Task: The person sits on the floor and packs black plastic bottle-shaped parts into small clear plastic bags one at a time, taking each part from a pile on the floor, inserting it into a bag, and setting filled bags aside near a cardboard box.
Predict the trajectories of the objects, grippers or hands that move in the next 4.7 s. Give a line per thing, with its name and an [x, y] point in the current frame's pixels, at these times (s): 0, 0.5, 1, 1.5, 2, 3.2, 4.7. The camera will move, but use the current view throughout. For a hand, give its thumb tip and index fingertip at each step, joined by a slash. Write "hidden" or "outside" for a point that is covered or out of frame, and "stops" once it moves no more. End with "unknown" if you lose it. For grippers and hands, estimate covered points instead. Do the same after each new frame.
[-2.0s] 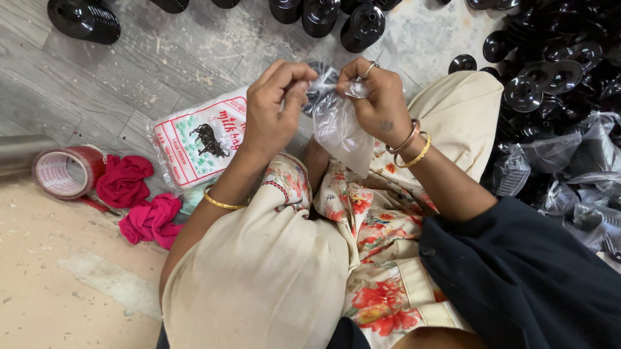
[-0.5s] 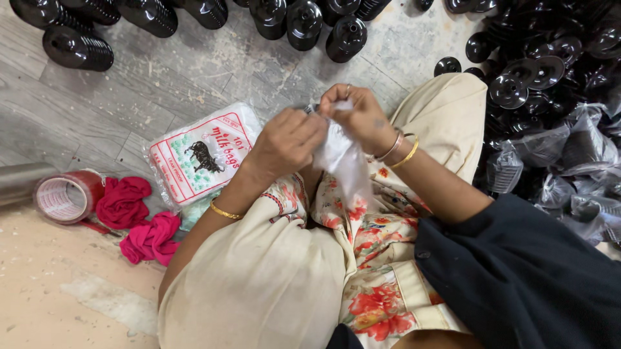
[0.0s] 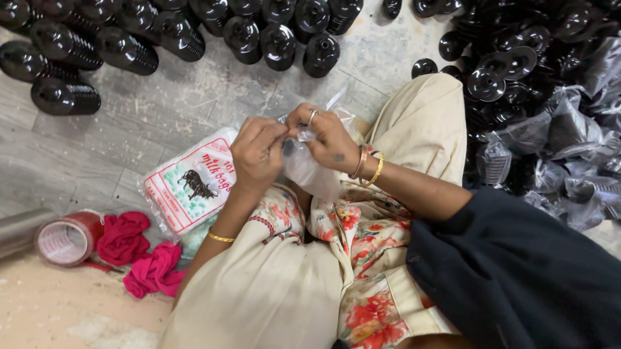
stack of black plastic parts: [289, 131] [295, 174] [301, 128] [305, 102] [279, 110] [299, 130] hidden
small clear plastic bag: [290, 128] [295, 171] [301, 127] [306, 105] [279, 107] [299, 133] hidden
bunch of clear plastic bags: [312, 167] [342, 164] [351, 163] [367, 99] [359, 123] [344, 175] [337, 131]
left hand: [282, 132]/[282, 128] [293, 132]/[295, 129] [302, 144]/[306, 138] [304, 140]/[303, 128] [294, 154]/[299, 150] [299, 155]/[303, 156] unknown
right hand: [294, 132]/[294, 128] [309, 139]/[308, 113] [325, 139]/[318, 99] [317, 135]/[332, 126] [321, 134]/[314, 120] [320, 153]/[316, 142] [329, 106]/[318, 97]

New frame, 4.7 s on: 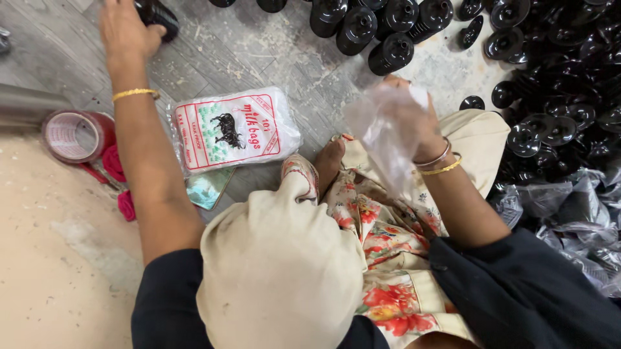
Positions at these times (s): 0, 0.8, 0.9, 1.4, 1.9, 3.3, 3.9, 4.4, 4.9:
stack of black plastic parts: hidden [297, 66] [297, 66] [297, 66] [297, 66] [297, 66] [292, 80] [323, 115] [334, 106]
small clear plastic bag: hidden [374, 113] [376, 115] [371, 111] [367, 126] [333, 133] [298, 68] [317, 109] [329, 104]
bunch of clear plastic bags: [386, 131] [376, 128] [377, 127] [376, 132] [368, 142] [352, 183] [341, 129] [359, 140] [461, 59]
right hand: [390, 104]/[381, 93] [378, 79]/[393, 82] [374, 82]/[392, 83] [398, 71]/[401, 71] [386, 79]/[390, 72] [367, 120]/[379, 121] [307, 68]/[312, 60] [321, 64]/[320, 70] [367, 93]/[355, 78]

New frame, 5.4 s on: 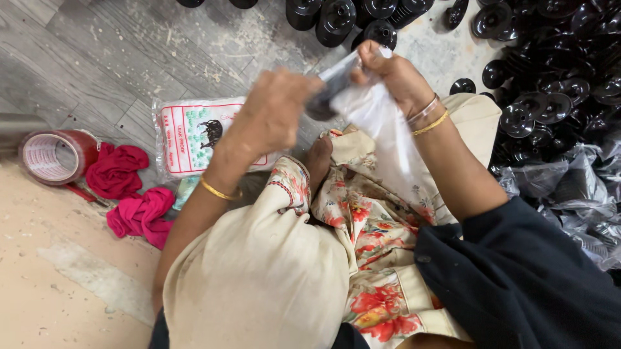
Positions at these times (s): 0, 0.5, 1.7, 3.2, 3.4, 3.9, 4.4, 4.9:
stack of black plastic parts: [325, 99] [323, 139] [330, 91] [328, 75] [340, 89] [334, 81] [338, 80] [334, 68]
small clear plastic bag: [328, 92] [324, 135] [331, 90] [332, 77] [341, 89] [336, 80] [340, 80] [337, 65]
bunch of clear plastic bags: [383, 131] [375, 155] [364, 142] [430, 106] [379, 143] [362, 143] [365, 146] [421, 117]
left hand: [301, 110]/[318, 87] [325, 115]/[344, 108] [327, 100]/[331, 84] [310, 105]/[319, 83] [334, 126]/[341, 112] [336, 97]/[335, 92] [332, 111]/[341, 93] [345, 107]/[345, 96]
right hand: [357, 52]/[359, 63] [345, 97]/[338, 94] [346, 90]/[346, 87] [365, 78]/[367, 77] [354, 89]/[356, 89] [341, 101]/[349, 91] [347, 109]/[365, 72] [354, 93]/[376, 70]

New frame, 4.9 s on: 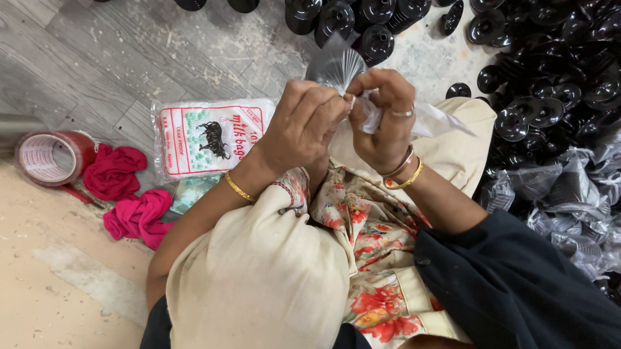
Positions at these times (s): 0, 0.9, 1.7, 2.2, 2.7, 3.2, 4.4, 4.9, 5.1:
stack of black plastic parts: [336, 70] [320, 91] [322, 89] [323, 95] [320, 93] [326, 97] [325, 132] [334, 84] [344, 77]
small clear plastic bag: [337, 68] [321, 93] [323, 92] [323, 99] [321, 96] [327, 101] [326, 127] [334, 84] [346, 78]
bunch of clear plastic bags: [419, 120] [351, 163] [346, 155] [340, 158] [342, 156] [348, 146] [367, 157] [350, 151] [423, 91]
left hand: [344, 109]/[344, 99] [329, 123]/[331, 114] [326, 116]/[320, 112] [320, 107]/[315, 106] [323, 107]/[316, 104] [317, 108]/[310, 104] [334, 108]/[338, 100] stops
right hand: [353, 96]/[374, 73] [344, 115]/[336, 112] [347, 107]/[352, 93] [326, 118]/[332, 100] [339, 105]/[338, 94] [352, 95]/[353, 96] [348, 112]/[353, 76] [345, 113]/[363, 71] [347, 110]/[369, 100]

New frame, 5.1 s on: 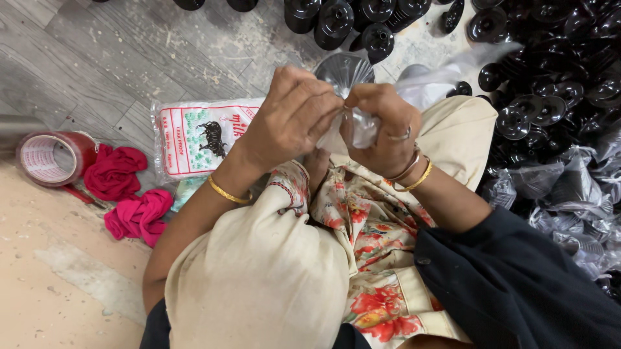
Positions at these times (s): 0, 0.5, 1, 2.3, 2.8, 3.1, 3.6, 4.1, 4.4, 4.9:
stack of black plastic parts: [343, 77] [328, 93] [327, 94] hidden hidden hidden hidden hidden hidden hidden
small clear plastic bag: [345, 78] [327, 95] [328, 96] hidden hidden hidden hidden hidden hidden hidden
small clear plastic bag: hidden hidden hidden hidden hidden hidden hidden [345, 113] [342, 126] [323, 137]
bunch of clear plastic bags: [422, 89] [357, 165] [341, 166] [353, 116] [356, 113] [353, 115] [353, 127] [347, 138] [343, 151] [336, 180]
left hand: [334, 112]/[335, 99] [317, 122]/[315, 125] [325, 125]/[323, 125] [36, 31]/[30, 43] unknown
right hand: [347, 110]/[368, 99] [344, 122]/[338, 107] [352, 124]/[352, 117] [351, 83]/[345, 76] [352, 71]/[351, 73] [350, 76]/[350, 77] [356, 87]/[354, 76] [353, 77]/[363, 74] [357, 66]/[349, 81] [340, 113]/[365, 118]

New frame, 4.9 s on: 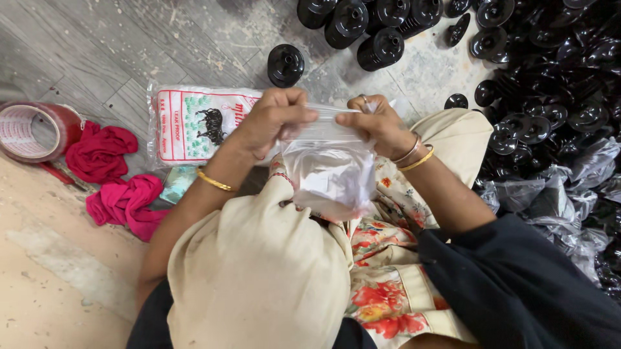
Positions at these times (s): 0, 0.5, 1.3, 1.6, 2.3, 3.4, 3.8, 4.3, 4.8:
stack of black plastic parts: [285, 65] [285, 65] [313, 114] [323, 86] [330, 91] [334, 110] [345, 101] [346, 131] [351, 106]
small clear plastic bag: [325, 136] [298, 67] [309, 109] [321, 89] [330, 91] [331, 111] [343, 101] [339, 135] [347, 103]
bunch of clear plastic bags: [333, 179] [345, 115] [349, 119] [425, 66] [438, 76] [446, 113] [442, 121] [377, 173] [358, 150]
left hand: [307, 110]/[293, 115] [269, 44]/[265, 37] [290, 77]/[299, 83] [301, 96]/[298, 90] [307, 115]/[330, 104] [308, 105]/[316, 95] [319, 114]/[331, 100] [345, 123]/[353, 118] [333, 110]/[345, 105]
right hand: [343, 114]/[367, 121] [308, 52]/[312, 53] [317, 62]/[316, 70] [355, 107]/[352, 101] [374, 123]/[357, 122] [354, 128]/[352, 101] [378, 92]/[381, 102] [359, 117]/[354, 113] [360, 106]/[356, 110]

